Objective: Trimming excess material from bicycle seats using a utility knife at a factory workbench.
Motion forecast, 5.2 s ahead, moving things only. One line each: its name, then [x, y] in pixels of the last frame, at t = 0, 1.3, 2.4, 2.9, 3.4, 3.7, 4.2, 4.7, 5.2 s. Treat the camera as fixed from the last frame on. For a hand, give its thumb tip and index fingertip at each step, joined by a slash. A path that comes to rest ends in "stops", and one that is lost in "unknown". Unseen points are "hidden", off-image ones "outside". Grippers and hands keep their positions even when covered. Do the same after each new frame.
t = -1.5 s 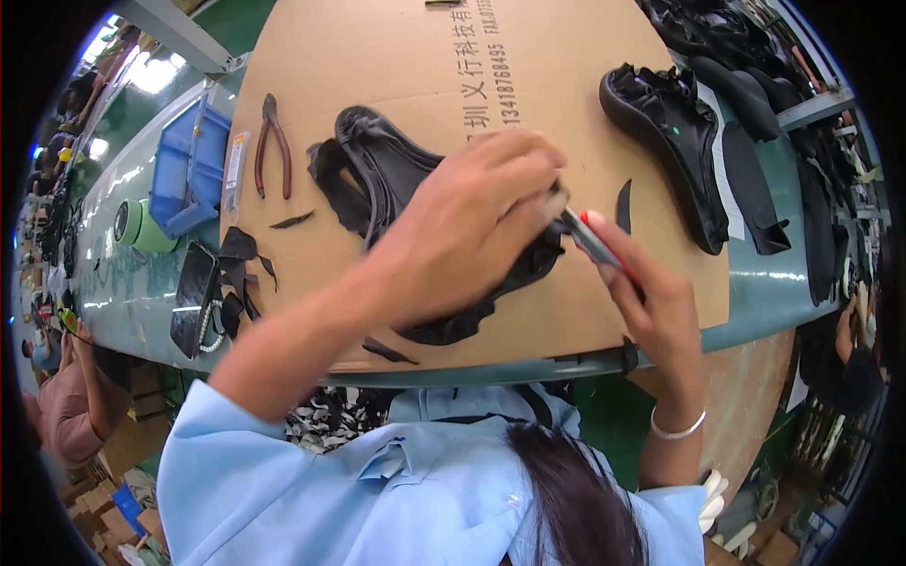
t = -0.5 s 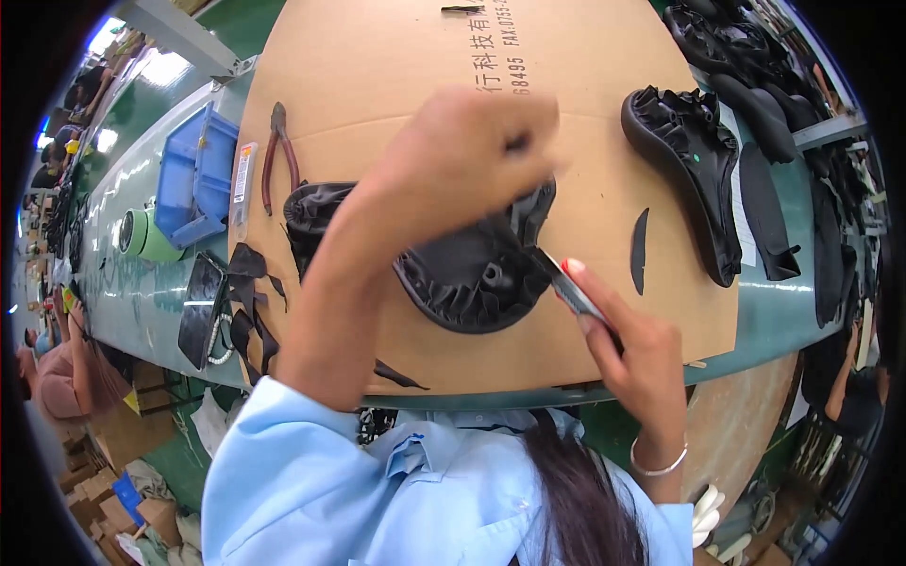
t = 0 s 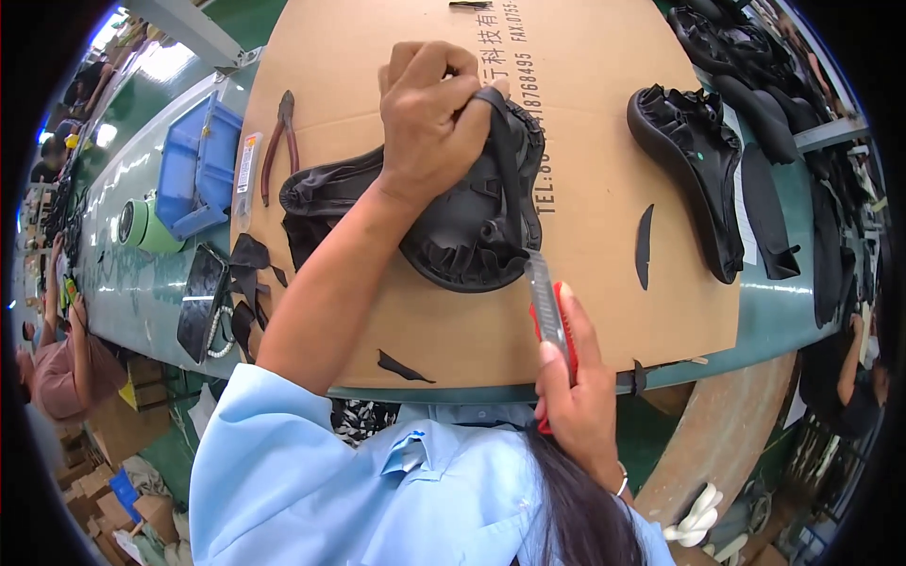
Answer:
red utility knife: [551, 325] [626, 341] [732, 344] [658, 304] [619, 302] [622, 371] [673, 408] [606, 371] [657, 353]
black bicycle seat: [446, 205] [504, 370] outside hidden hidden hidden hidden hidden hidden
black bicycle seat: [694, 166] [694, 166] [688, 188] [566, 241] [564, 247] [560, 260] [562, 266] [549, 257] [517, 281]
black trim strip: [503, 149] [401, 174] stops
left hand: [491, 92]/[486, 97] [425, 204]/[392, 178] [616, 209]/[647, 182] [608, 286]/[573, 271] [580, 285]/[564, 285] [587, 302]/[570, 298] [573, 367]/[580, 350] [550, 299]/[551, 289] [587, 282]/[576, 270]
right hand: [553, 348]/[565, 289] [573, 375]/[625, 318] [710, 333]/[726, 320] [633, 327]/[643, 310] [628, 335]/[639, 284] [630, 399]/[637, 350] [657, 422]/[682, 389] [622, 397]/[602, 352] [659, 374]/[678, 319]

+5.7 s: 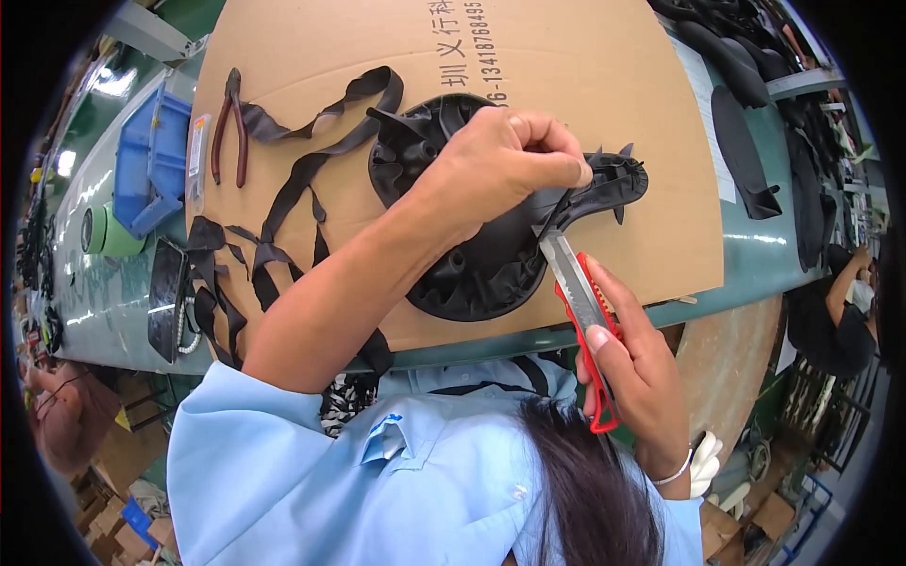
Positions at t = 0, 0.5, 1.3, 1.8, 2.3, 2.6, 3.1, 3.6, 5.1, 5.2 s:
red utility knife: [582, 314] [583, 245] [580, 284] [568, 314] [576, 174] [571, 180] [534, 291] [556, 255] [616, 291] [581, 238]
black bicycle seat: [481, 205] [468, 219] [432, 227] [438, 232] [411, 204] [405, 200] [433, 197] [402, 212] [441, 295] [447, 294]
black trim strip: hidden hidden hidden [452, 206] [398, 150] [358, 110] [285, 46] [499, 154] [251, 92] [304, 116]
left hand: [581, 175]/[571, 173] [437, 131]/[438, 117] [502, 249]/[485, 269] [440, 228]/[450, 226] [506, 158]/[478, 155] [513, 134]/[490, 148] outside/[273, 7] [482, 152]/[459, 154] [246, 121]/[222, 104] [374, 166]/[341, 140]
right hand: [599, 332]/[586, 271] [562, 269]/[571, 236] [599, 318]/[563, 259] [590, 359]/[576, 297] [600, 199]/[569, 140] [596, 209]/[569, 148] [546, 324]/[557, 255] [562, 277]/[541, 215] [556, 331]/[605, 265] [535, 287]/[578, 223]

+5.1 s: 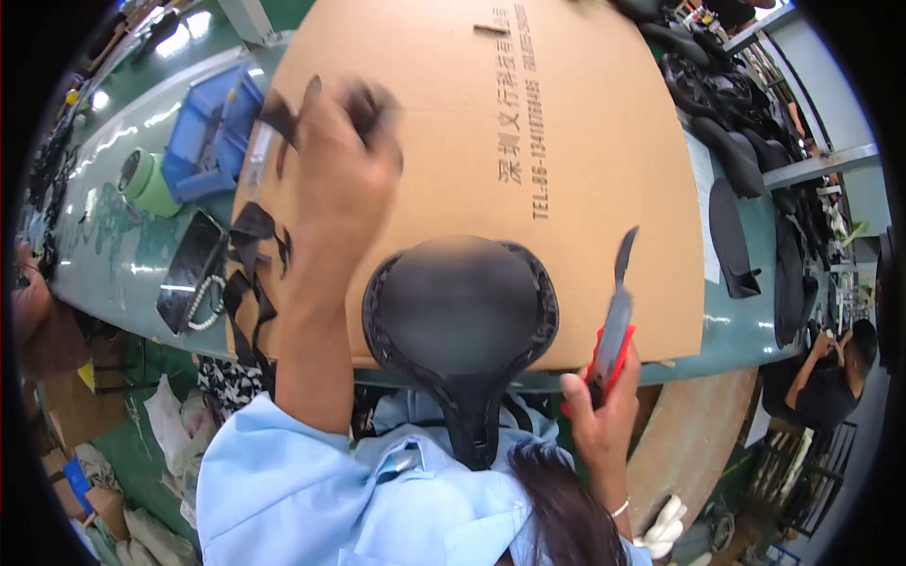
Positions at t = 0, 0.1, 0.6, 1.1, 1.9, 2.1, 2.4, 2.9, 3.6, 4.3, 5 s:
red utility knife: [609, 347] [587, 301] [740, 209] [739, 148] [641, 308] [624, 314] [612, 324] [587, 348] [594, 403] [590, 365] [593, 365]
black bicycle seat: [462, 333] [471, 331] outside outside hidden hidden hidden hidden hidden hidden hidden
black bicycle seat: [729, 156] [729, 156] [729, 156] [745, 169] [526, 241] [516, 243] [517, 250] [516, 245] [547, 256] [527, 256] [521, 261]
black trim strip: [347, 110] [375, 146] [350, 149] [442, 94] [428, 88] stops
left hand: [351, 137]/[333, 113] [432, 210]/[407, 179] [357, 19]/[369, 36] [525, 142]/[512, 138] [516, 209]/[510, 181] [571, 280]/[545, 282] [559, 299]/[544, 302] [549, 306]/[534, 305] [548, 272]/[541, 265] [538, 309]/[533, 300] [577, 291]/[565, 282]
right hand: [556, 376]/[602, 325] [544, 336]/[585, 289] [725, 199]/[735, 196] [730, 130]/[736, 134] [615, 324]/[622, 309] [612, 331]/[617, 317] [612, 337]/[630, 298] [602, 383]/[601, 333] [598, 427]/[607, 380] [601, 385]/[580, 343] [605, 366]/[607, 324]

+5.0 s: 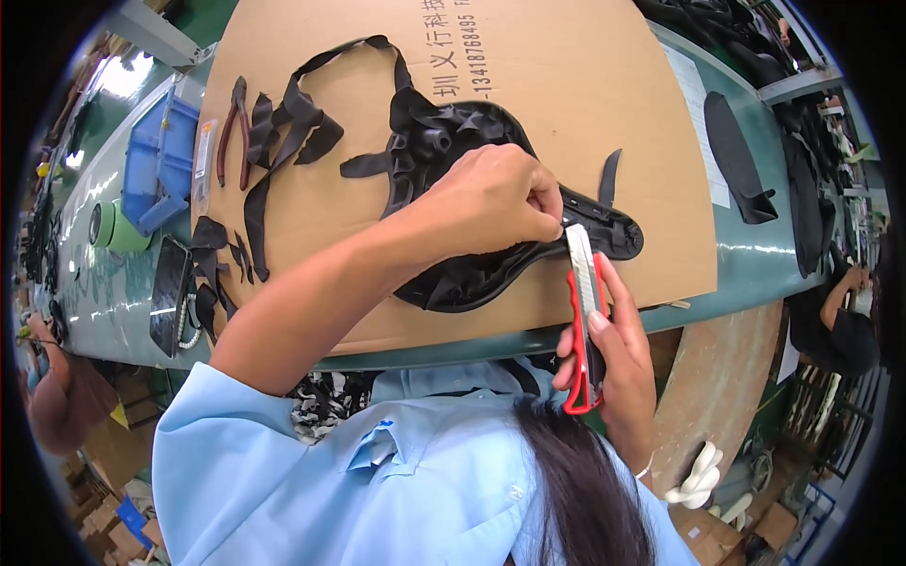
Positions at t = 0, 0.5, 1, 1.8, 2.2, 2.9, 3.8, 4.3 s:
red utility knife: [585, 314] [540, 359] [556, 184] [557, 304] [550, 235] [554, 182] [544, 225] [563, 235]
black bicycle seat: [474, 205] [493, 202] [468, 223] [453, 221] [420, 210] [408, 234] [411, 195] [418, 203]
black trim strip: hidden hidden hidden hidden hidden [496, 126] [475, 153] [394, 128]
left hand: [550, 229]/[536, 221] [568, 182]/[561, 177] [392, 156]/[385, 152] [495, 241]/[489, 245] [480, 232]/[478, 237] [525, 142]/[490, 140] [472, 139]/[438, 140] [323, 81]/[358, 89]
right hand: [597, 315]/[597, 263] [548, 366]/[548, 292] [549, 204]/[553, 187] [583, 353]/[563, 285] [595, 275]/[571, 213] [573, 229]/[557, 166] [552, 244]/[532, 188] [582, 268]/[581, 200]

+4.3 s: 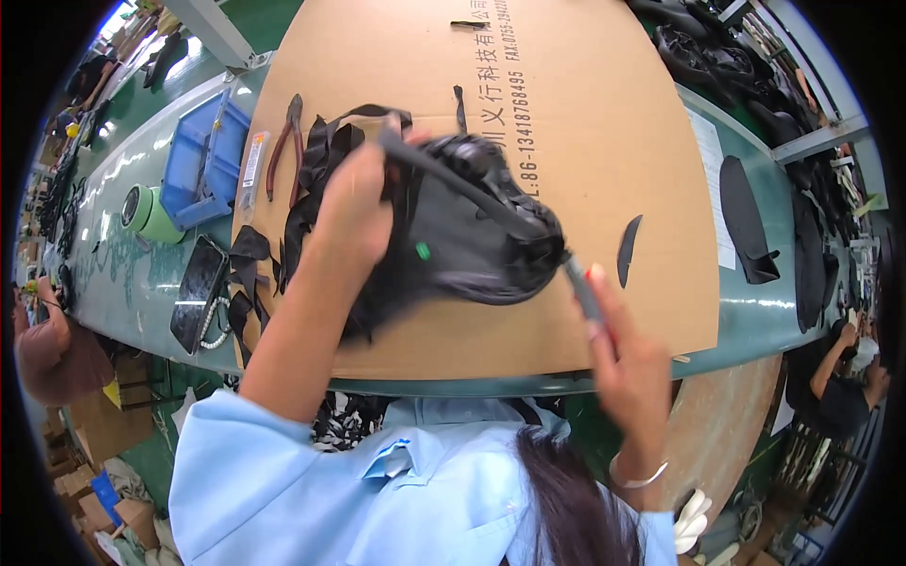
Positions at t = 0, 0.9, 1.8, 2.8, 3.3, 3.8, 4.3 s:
red utility knife: [587, 297] [559, 405] [714, 284] [664, 255] [664, 247] [664, 247] hidden
black bicycle seat: [446, 241] outside stops
black trim strip: [354, 116] [354, 116] [341, 153] hidden hidden hidden hidden
black trim strip: [446, 177] [134, 153] [416, 125] hidden hidden hidden hidden
black bicycle seat: hidden hidden hidden [702, 67] [702, 67] [661, 18] [611, 60]
black bicycle seat: hidden hidden hidden hidden [775, 123] [775, 123] [792, 143]
left hand: [387, 122]/[415, 133] [110, 182]/[140, 187] [435, 114]/[436, 92] [439, 324]/[432, 293] [372, 316]/[373, 290] [507, 49]/[497, 51] [653, 36]/[641, 5]
right hand: [599, 325]/[605, 265] [562, 427]/[568, 371] [707, 281]/[719, 265] [650, 249]/[653, 234] [702, 105]/[716, 111] [655, 53]/[654, 42] [762, 119]/[754, 133]

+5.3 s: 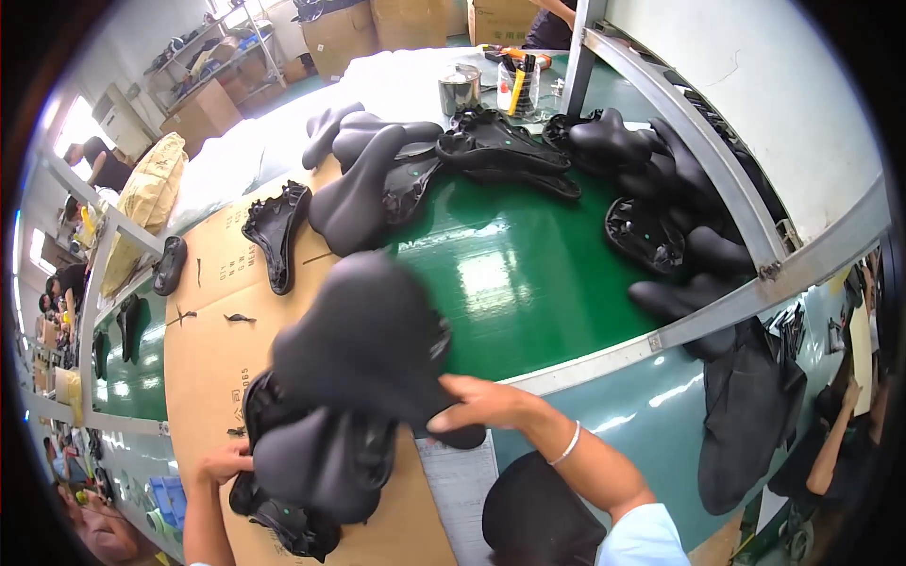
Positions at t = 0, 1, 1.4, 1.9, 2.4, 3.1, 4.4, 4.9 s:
black bicycle seat: [418, 354] [454, 369] [454, 369] [454, 369] [454, 369] hidden hidden hidden
black bicycle seat: [357, 347] [452, 471] [452, 471] [452, 471] [452, 471] hidden hidden hidden
black bicycle seat: [354, 198] [259, 309] [224, 321] hidden hidden hidden hidden hidden
black bicycle seat: [503, 150] [362, 291] [349, 345] [349, 345] [349, 345] hidden hidden hidden
black bicycle seat: hidden hidden hidden [668, 214] [551, 216] [396, 474] stops
black bicycle seat: hidden hidden hidden [611, 181] [341, 254] hidden hidden hidden
black bicycle seat: hidden hidden hidden hidden [441, 303] [400, 360] stops
black bicycle seat: [609, 141] [609, 141] [609, 141] [586, 149] [590, 175] [590, 175] [390, 163] [187, 317]
black bicycle seat: hidden hidden hidden hidden [675, 199] [675, 199] [526, 189] [267, 316]
left hand: [268, 459]/[277, 442] [279, 358]/[267, 330] [386, 194]/[374, 179] [609, 178]/[563, 159] [266, 268]/[280, 243] [437, 276]/[424, 251] [363, 161]/[371, 163] [178, 362]/[165, 367]
right hand: [439, 423]/[428, 388] [432, 346]/[430, 284] [673, 217]/[679, 229] [690, 214]/[677, 218] [525, 299]/[498, 294] [630, 268]/[637, 286] [539, 191]/[517, 194] [331, 306]/[339, 289]

